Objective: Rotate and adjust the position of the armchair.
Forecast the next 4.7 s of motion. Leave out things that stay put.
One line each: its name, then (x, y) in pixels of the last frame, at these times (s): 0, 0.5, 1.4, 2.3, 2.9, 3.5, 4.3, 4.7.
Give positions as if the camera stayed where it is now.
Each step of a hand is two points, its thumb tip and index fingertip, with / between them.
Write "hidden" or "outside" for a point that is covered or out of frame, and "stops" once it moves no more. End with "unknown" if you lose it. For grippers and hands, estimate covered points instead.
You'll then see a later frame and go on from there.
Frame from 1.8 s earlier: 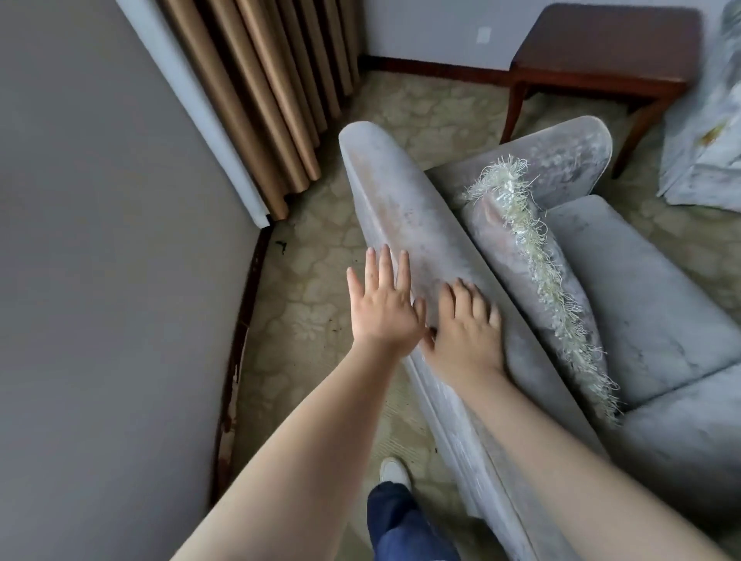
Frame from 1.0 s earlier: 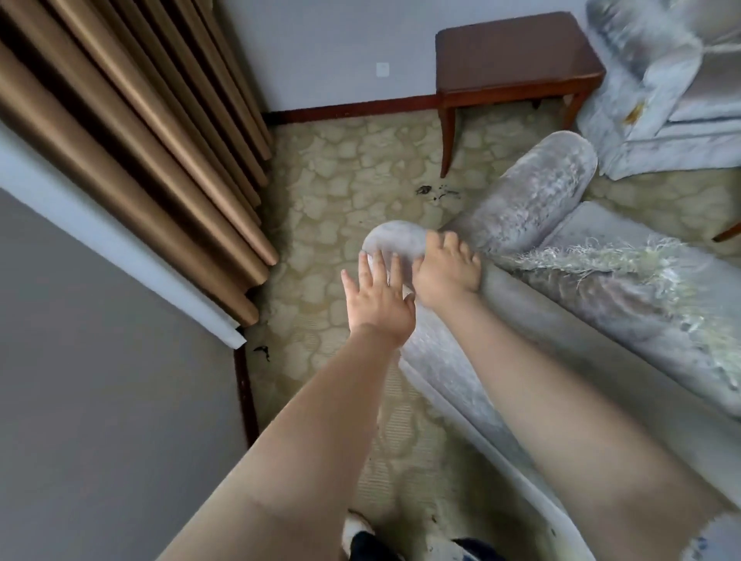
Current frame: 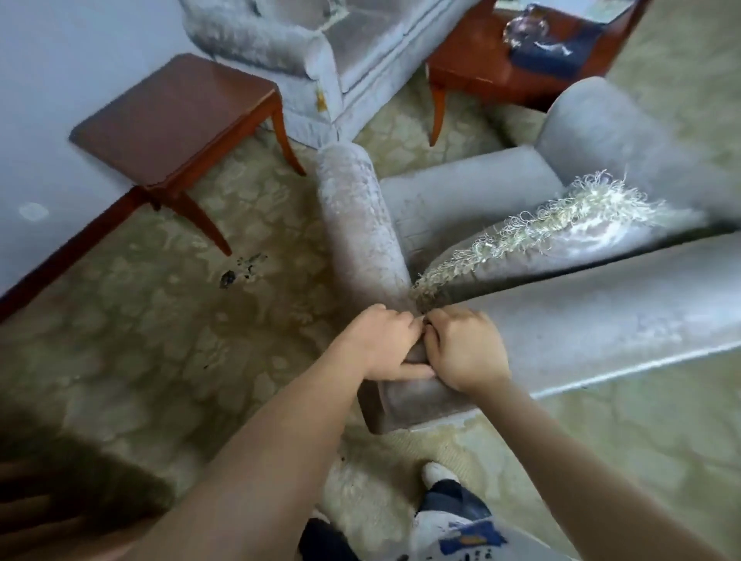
grey velvet armchair: (521, 289) (488, 275) (494, 227) (484, 235) (458, 224) (442, 225) (433, 214) (400, 196)
left hand: (435, 365)/(413, 327) (485, 323)/(471, 320) (470, 419)/(476, 423) (446, 414)/(466, 420) (377, 379)/(394, 384) (377, 367)/(392, 377) (320, 339)/(340, 357) (283, 301)/(304, 319)
right hand: (433, 329)/(440, 342) (458, 337)/(516, 347) (425, 386)/(428, 406) (425, 423)/(429, 429) (357, 388)/(357, 380) (343, 372)/(338, 354) (305, 346)/(309, 341) (266, 307)/(271, 303)

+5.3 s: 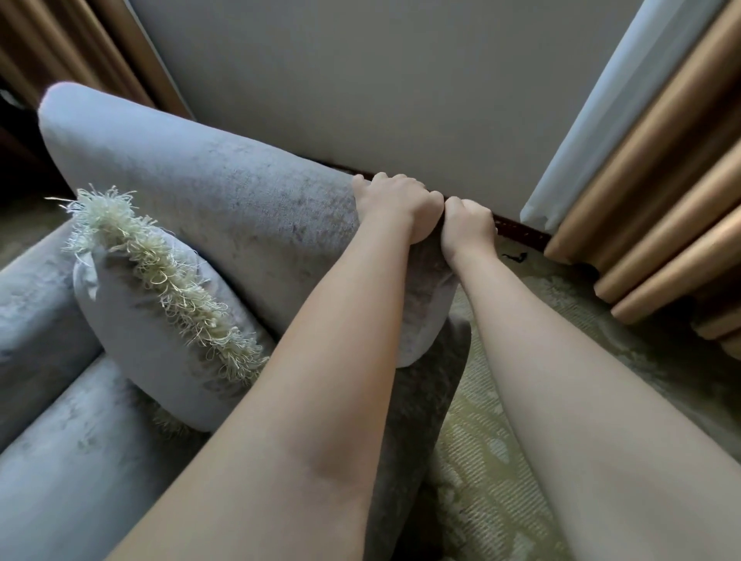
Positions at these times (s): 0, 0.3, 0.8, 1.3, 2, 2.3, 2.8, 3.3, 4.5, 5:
grey velvet armchair: (214, 312) (202, 314) (188, 354) (167, 347) (197, 356) (191, 335) (206, 287) (203, 237) (219, 309) (222, 294)
left hand: (427, 190)/(417, 202) (429, 196)/(415, 213) (461, 248)/(445, 255) (452, 233)/(441, 252) (328, 191)/(240, 200) (328, 200)/(239, 199) (318, 195)/(248, 214) (256, 197)/(242, 265) (284, 217)/(235, 234) (298, 200)/(241, 208)
right hand: (453, 202)/(441, 225) (453, 203)/(447, 232) (489, 256)/(476, 279) (490, 259)/(474, 279) (417, 197)/(425, 202) (286, 141)/(282, 138) (171, 174)/(137, 171) (212, 227)/(218, 245) (294, 183)/(291, 170) (399, 233)/(394, 226)

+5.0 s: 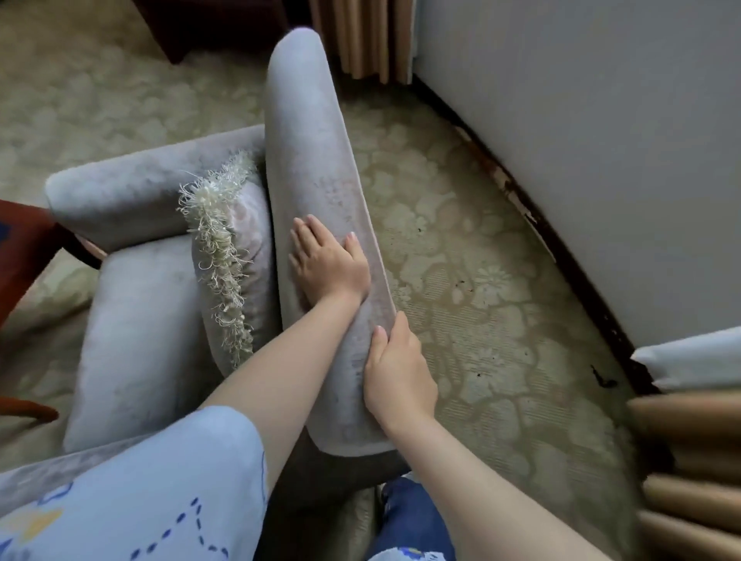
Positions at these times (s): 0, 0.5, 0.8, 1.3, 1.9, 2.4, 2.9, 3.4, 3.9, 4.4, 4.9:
grey velvet armchair: (232, 283) (222, 264) (226, 279) (224, 302) (179, 336) (181, 332) (143, 363) (101, 385) (84, 383) (90, 441) (121, 424)
left hand: (345, 236)/(303, 217) (406, 300)/(399, 302) (418, 334)/(407, 335) (410, 339)/(408, 325) (350, 427)/(357, 405) (360, 445)/(369, 420) (299, 518)/(323, 477) outside/(278, 528) (303, 478)/(306, 452) (273, 349)/(201, 343) (251, 338)/(207, 352)
right hand: (378, 325)/(399, 308) (407, 347)/(406, 361) (420, 352)/(423, 363) (416, 370)/(429, 378) (354, 471)/(375, 473) (366, 480)/(354, 488) (309, 560)/outside outside outside (234, 412)/(275, 401) (175, 290)/(196, 280)

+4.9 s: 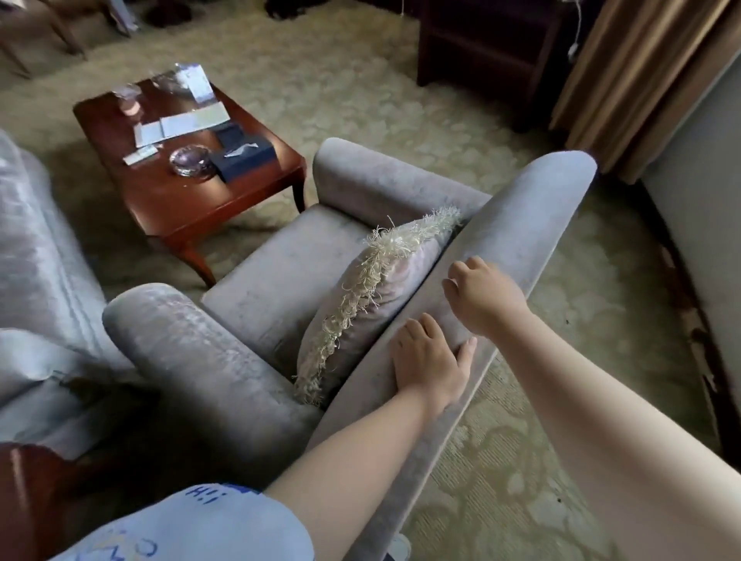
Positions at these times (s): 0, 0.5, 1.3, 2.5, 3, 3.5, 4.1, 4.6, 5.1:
grey velvet armchair: (347, 335) (432, 353) (423, 353) (314, 335) (328, 309) (341, 311) (332, 309) (335, 308) (291, 306)
left hand: (466, 338)/(420, 325) (402, 418)/(366, 405) (375, 463)/(323, 446) (433, 363)/(449, 341) (440, 450)/(473, 418) (441, 460)/(451, 452) (425, 506)/(421, 486) (411, 507)/(426, 483) (326, 523)/(349, 498)
right hand: (446, 273)/(453, 273) (415, 393)/(408, 370) (357, 438)/(340, 437) (401, 391)/(435, 364) (393, 477)/(432, 484) (401, 475)/(441, 476) (392, 552)/(394, 539) (384, 546)/(393, 550) (297, 556)/outside

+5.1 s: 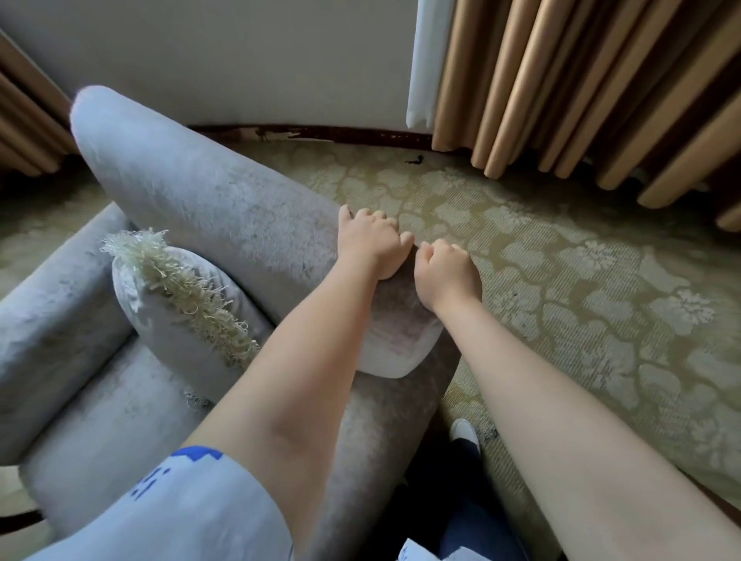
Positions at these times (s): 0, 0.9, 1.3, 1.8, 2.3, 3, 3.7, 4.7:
grey velvet armchair: (214, 318) (236, 327) (265, 325) (233, 262) (223, 218) (189, 232) (180, 229) (189, 239)
left hand: (404, 228)/(388, 236) (306, 174)/(233, 187) (297, 178)/(232, 205) (294, 181)/(234, 206) (240, 202)/(239, 253) (131, 171)/(149, 213) (124, 182)/(137, 212) (123, 169)/(136, 201)
right hand: (427, 238)/(432, 251) (430, 224)/(454, 233) (328, 129)/(344, 134) (183, 161)/(177, 163) (168, 153)/(151, 168) (102, 184)/(112, 193) (117, 185)/(121, 195) (120, 178)/(117, 192)

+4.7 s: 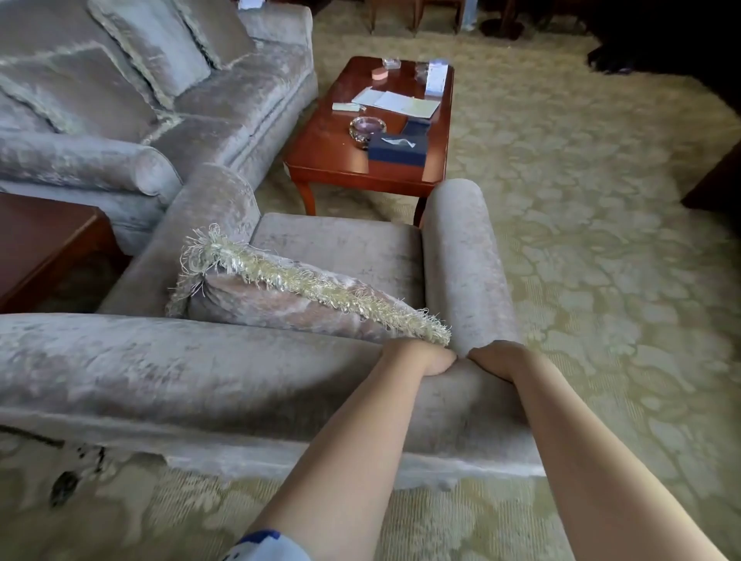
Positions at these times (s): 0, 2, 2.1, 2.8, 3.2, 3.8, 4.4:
grey velvet armchair: (318, 335) (297, 412) (274, 412) (192, 404) (185, 382) (176, 437) (152, 461)
left hand: (456, 358)/(431, 350) (398, 444)/(375, 423) (329, 429)/(317, 412) outside (5, 319)/outside outside (18, 417)/(27, 395)
right hand: (468, 357)/(485, 357) (514, 496)/(521, 493) (466, 480)/(477, 472) outside/(79, 340) (37, 330)/(97, 351) outside/(17, 432) (59, 448)/(128, 419)

